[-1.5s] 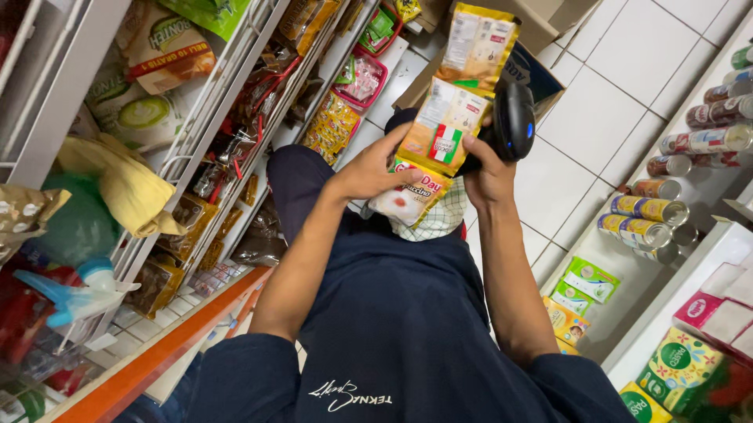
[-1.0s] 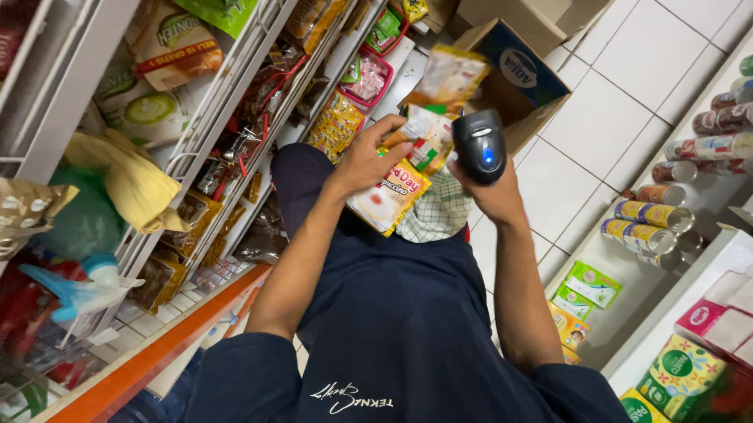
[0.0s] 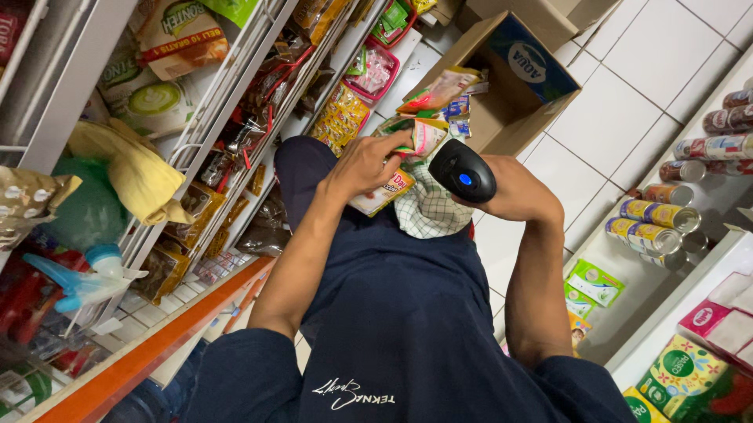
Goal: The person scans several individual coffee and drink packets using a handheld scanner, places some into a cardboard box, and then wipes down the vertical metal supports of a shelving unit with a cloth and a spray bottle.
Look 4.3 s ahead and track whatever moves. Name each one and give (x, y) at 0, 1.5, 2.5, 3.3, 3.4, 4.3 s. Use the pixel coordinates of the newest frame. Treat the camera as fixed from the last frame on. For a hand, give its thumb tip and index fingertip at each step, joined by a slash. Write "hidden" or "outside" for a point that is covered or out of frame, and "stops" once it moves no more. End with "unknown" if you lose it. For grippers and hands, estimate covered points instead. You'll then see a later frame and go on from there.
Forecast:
Good Day cappuccino sachet strip: (421, 136) (408, 135) (387, 126) (403, 139) (407, 144) (414, 150)
black handheld barcode scanner: (462, 170) (471, 143) (424, 170) (472, 123) (482, 115) (514, 109)
left hand: (398, 154)/(412, 138) (386, 133)/(384, 128) (366, 139)/(374, 120) (384, 147)/(388, 128) (384, 151)/(391, 134) (375, 187)/(402, 158)
right hand: (454, 201)/(463, 180) (430, 142)/(442, 134) (419, 201)/(425, 183) (444, 131)/(450, 117) (462, 119)/(458, 110) (473, 118)/(478, 110)

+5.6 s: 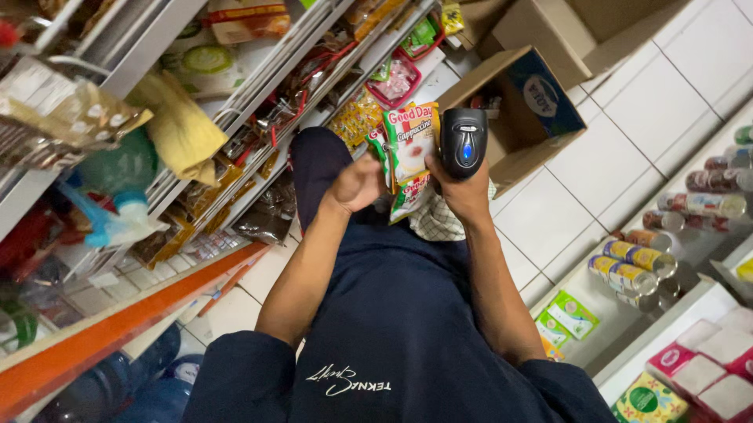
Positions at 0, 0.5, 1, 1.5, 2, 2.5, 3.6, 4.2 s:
Good Day cappuccino sachet strip: (409, 150) (358, 89) (352, 27) outside hidden hidden hidden hidden
black handheld barcode scanner: (464, 141) (431, 133) (438, 85) outside hidden hidden hidden (501, 82)
left hand: (377, 165)/(406, 139) (364, 115)/(328, 74) (349, 107)/(289, 37) (89, 79)/outside unknown
right hand: (425, 158)/(439, 142) (388, 151)/(414, 94) (381, 100)/(398, 80) (247, 41)/outside unknown

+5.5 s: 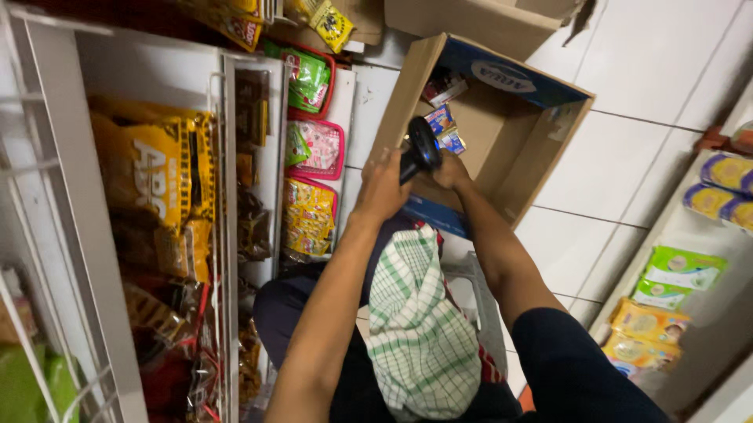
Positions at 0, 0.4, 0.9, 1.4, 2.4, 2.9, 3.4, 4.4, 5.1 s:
black handheld barcode scanner: (421, 146) (422, 145) (419, 148) (422, 145) (361, 251) (301, 378) (297, 379) (405, 389) (461, 332)
blue and gold sachet strip: (445, 129) (445, 129) (446, 133) (446, 132) (508, 239) (398, 367) (391, 347) (408, 327) (401, 351)
left hand: (407, 181)/(400, 150) (409, 181)/(401, 150) (405, 182)/(400, 154) (407, 181)/(402, 150) (397, 294)/(396, 270) (361, 397)/(349, 363) (357, 392)/(336, 372) (411, 409)/(406, 379) (398, 416)/(390, 392)
right hand: (427, 169)/(433, 155) (414, 139)/(417, 115) (412, 126)/(422, 113) (437, 128)/(438, 123) (511, 293)/(504, 290) outside (399, 373)/(395, 362) (377, 422)/(388, 383) (448, 344)/(438, 328)

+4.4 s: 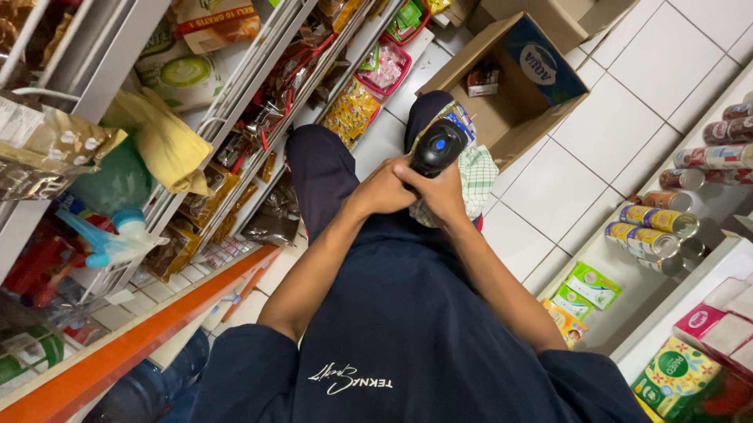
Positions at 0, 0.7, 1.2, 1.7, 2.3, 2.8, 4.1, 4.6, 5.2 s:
black handheld barcode scanner: (438, 148) (491, 123) (520, 88) (507, 127) (463, 187) (476, 187) (466, 178) (468, 177) (554, 169)
blue and gold sachet strip: (453, 120) (445, 126) (457, 127) (452, 113) (467, 110) (455, 123) (477, 109) (467, 106) (458, 112)
green and white checkered cloth: (468, 182) (468, 182) (468, 182) (468, 182) (468, 182) (468, 182) (468, 182) (468, 182) (477, 165)
left hand: (421, 187)/(429, 163) (442, 133)/(444, 118) (435, 125)/(440, 114) (441, 95)/(456, 93) (456, 90)/(470, 89) (443, 109)/(458, 113) (461, 93)/(477, 93) (446, 89)/(463, 88) (443, 112)/(454, 115)
right hand: (403, 169)/(421, 151) (482, 125)/(472, 127) (476, 115)/(492, 99) (475, 148)/(492, 137) (440, 209)/(450, 204) (458, 196)/(471, 176) (440, 203)/(450, 197) (452, 194)/(469, 170) (503, 165)/(518, 161)

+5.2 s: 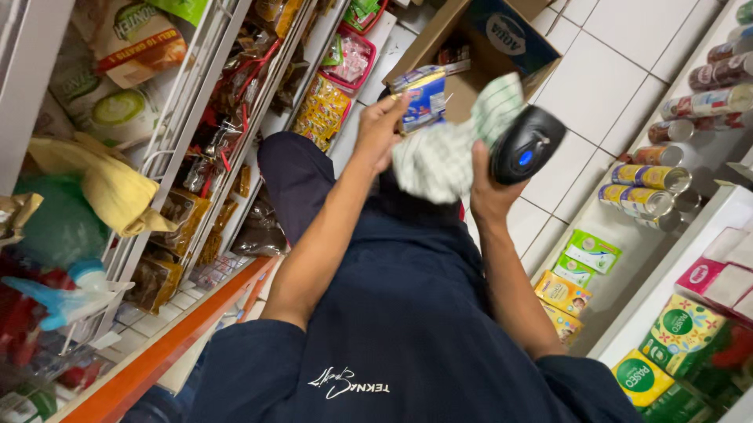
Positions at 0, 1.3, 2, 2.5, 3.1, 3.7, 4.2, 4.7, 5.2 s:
black handheld barcode scanner: (526, 145) (438, 164) (501, 98) (485, 93) (473, 113) (434, 173) (428, 162) (432, 157) (430, 167)
blue and gold sachet strip: (421, 98) (415, 97) (449, 115) (427, 114) (419, 93) (417, 79) (428, 85) (428, 86) (413, 87)
green and white checkered cloth: (449, 150) (407, 189) (411, 193) (411, 193) (411, 193) (411, 193) (411, 193) (411, 193) (399, 186)
left hand: (406, 100)/(418, 101) (398, 89)/(413, 93) (414, 145)/(416, 131) (426, 103)/(427, 81) (411, 75)/(409, 59) (405, 58)/(409, 48) (404, 69)/(419, 63) (407, 79)/(421, 77) (394, 84)/(404, 78)
right hand: (473, 147)/(489, 141) (431, 194)/(440, 169) (465, 113)/(469, 97) (445, 117)/(457, 91) (441, 130)/(463, 109) (417, 200)/(427, 188) (407, 188)/(420, 181) (410, 184)/(423, 175) (422, 191)/(428, 167)

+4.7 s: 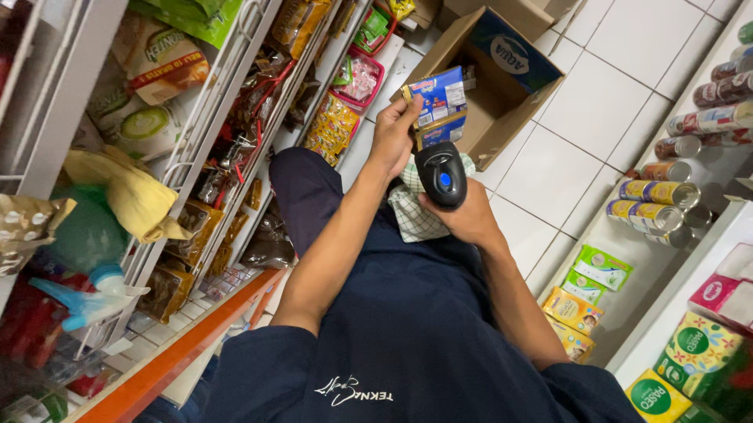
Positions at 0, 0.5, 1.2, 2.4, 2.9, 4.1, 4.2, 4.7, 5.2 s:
black handheld barcode scanner: (441, 174) (439, 183) (444, 175) (512, 114) (487, 117) (454, 164) (441, 174) (435, 180) (433, 176)
blue and gold sachet strip: (437, 106) (422, 107) (419, 108) (466, 121) (434, 131) (408, 91) (410, 85) (417, 82) (423, 97)
green and white checkered cloth: (416, 203) (411, 202) (413, 186) (421, 212) stops
left hand: (417, 99)/(430, 97) (404, 104)/(414, 98) (396, 95)/(408, 90) (453, 163)/(454, 151) (414, 115)/(428, 107) (394, 82)/(387, 58) (395, 76)/(392, 56) (394, 68)/(398, 48) (399, 87)/(401, 63)
right hand: (420, 200)/(433, 191) (432, 206)/(437, 183) (426, 194)/(440, 173) (497, 110)/(480, 105) (450, 151)/(462, 114) (427, 189)/(435, 184) (419, 201)/(426, 191) (414, 207)/(424, 199) (410, 203)/(421, 195)

